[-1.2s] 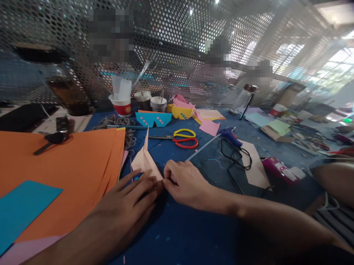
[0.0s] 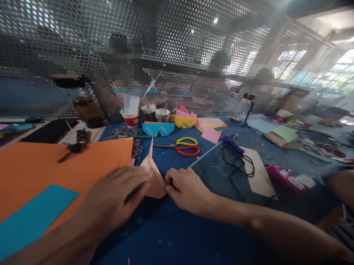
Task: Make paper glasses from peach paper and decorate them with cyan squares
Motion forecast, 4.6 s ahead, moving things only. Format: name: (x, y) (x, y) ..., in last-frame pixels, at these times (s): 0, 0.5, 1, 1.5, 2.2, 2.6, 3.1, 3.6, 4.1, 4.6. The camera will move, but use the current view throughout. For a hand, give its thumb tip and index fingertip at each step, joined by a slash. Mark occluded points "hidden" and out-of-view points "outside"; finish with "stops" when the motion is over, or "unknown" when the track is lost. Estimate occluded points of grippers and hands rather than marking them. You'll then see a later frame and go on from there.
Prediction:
left hand: (147, 185)/(152, 176) (142, 159)/(151, 150) (140, 168)/(155, 166) (140, 175)/(155, 168) (142, 188)/(160, 172) (149, 204)/(160, 172) (151, 209)/(163, 175) stops
right hand: (168, 185)/(168, 185) (167, 187)/(168, 185) (167, 186)/(169, 186) (168, 187)/(169, 186) (168, 186)/(169, 184) (167, 186)/(166, 183) (167, 185)/(164, 185) (167, 187)/(167, 189) (164, 209)/(166, 206) (166, 204)/(166, 202)

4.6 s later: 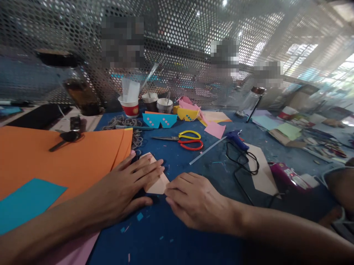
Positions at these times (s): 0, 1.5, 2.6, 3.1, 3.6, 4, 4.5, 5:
peach paper glasses: (155, 180) (153, 175) (156, 158) (153, 165) (130, 207) (137, 234) (157, 180) (161, 187)
left hand: (152, 202)/(165, 171) (143, 162)/(150, 143) (136, 147)/(139, 144) (141, 156)/(144, 156) (151, 178)/(162, 169) (154, 196)/(161, 185) (148, 167)/(146, 166) (148, 167)/(151, 162)
right hand: (169, 201)/(167, 199) (169, 187)/(171, 175) (186, 173)/(174, 176) (187, 169)/(178, 169) (184, 190)/(168, 189) (181, 189)/(161, 190) (180, 172)/(178, 168) (173, 183)/(173, 187)

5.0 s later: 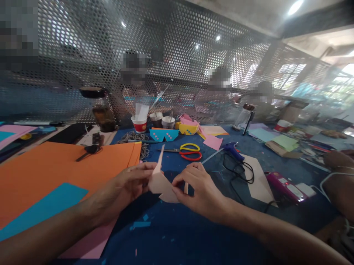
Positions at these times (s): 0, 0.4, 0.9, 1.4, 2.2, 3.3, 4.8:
peach paper glasses: (165, 188) (165, 197) (164, 199) (158, 209) (158, 210) (165, 162) (177, 159)
left hand: (155, 171)/(157, 168) (154, 169)/(154, 171) (152, 168)/(149, 178) (153, 177)/(157, 178) (155, 176)/(148, 190) (149, 169)/(151, 167) (148, 181)/(145, 187)
right hand: (174, 186)/(174, 189) (171, 180)/(169, 181) (159, 165)/(159, 168) (163, 164)/(154, 163) (158, 169)/(155, 171) (161, 168)/(157, 170) (150, 185)/(153, 188)

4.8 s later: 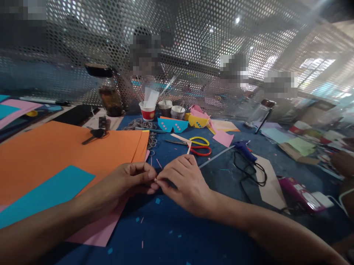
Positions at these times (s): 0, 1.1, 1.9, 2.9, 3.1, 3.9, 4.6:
peach paper glasses: (188, 153) (192, 159) (191, 158) (188, 156) (188, 155) (183, 162) (184, 167)
left hand: (156, 174)/(152, 178) (157, 173)/(155, 170) (159, 180)/(157, 173) (158, 178)/(156, 182) (159, 177)/(159, 178) (153, 181)/(155, 188) (152, 185)/(156, 195)
right hand: (159, 178)/(161, 181) (162, 177)/(158, 177) (162, 176)/(160, 176) (160, 177)/(159, 178) (162, 175)/(160, 176) (186, 138)/(185, 133) (183, 141)/(181, 142)

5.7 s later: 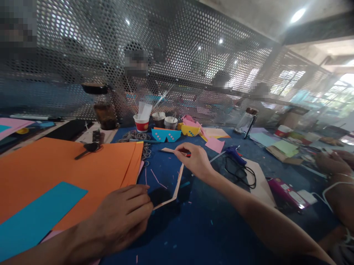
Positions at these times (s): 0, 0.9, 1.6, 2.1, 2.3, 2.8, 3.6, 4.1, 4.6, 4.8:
peach paper glasses: (179, 180) (181, 225) (182, 221) (184, 225) (183, 226) (186, 229) (173, 212) (175, 211) (175, 206) (175, 207)
left hand: (145, 209)/(150, 221) (153, 177)/(149, 184) (154, 177)/(150, 186) (156, 185)/(152, 189) (156, 186)/(151, 191) (155, 185)/(152, 192) (152, 175)/(148, 183) (153, 177)/(149, 185) (153, 178)/(148, 187) (153, 180)/(147, 189)
right hand: (176, 152)/(175, 154) (155, 179)/(154, 182) (156, 182)/(156, 185) (155, 185)/(156, 187) (156, 185)/(154, 187) (155, 185)/(154, 186) (161, 169)/(156, 170) stops

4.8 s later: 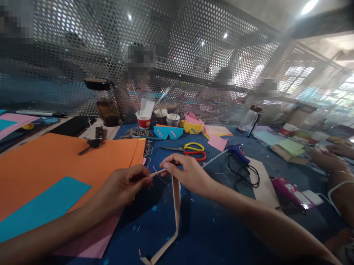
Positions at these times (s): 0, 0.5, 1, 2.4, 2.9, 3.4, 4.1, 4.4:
peach paper glasses: (177, 204) (178, 200) (178, 195) (170, 182) stops
left hand: (155, 176)/(149, 185) (154, 172)/(150, 180) (152, 170)/(153, 169) (142, 164)/(145, 163) (144, 164)/(145, 162) (146, 169)/(151, 165) (148, 170)/(153, 173) (148, 170)/(154, 171)
right hand: (162, 165)/(161, 168) (163, 163)/(162, 167) (169, 155)/(166, 159) (188, 162)/(186, 167) stops

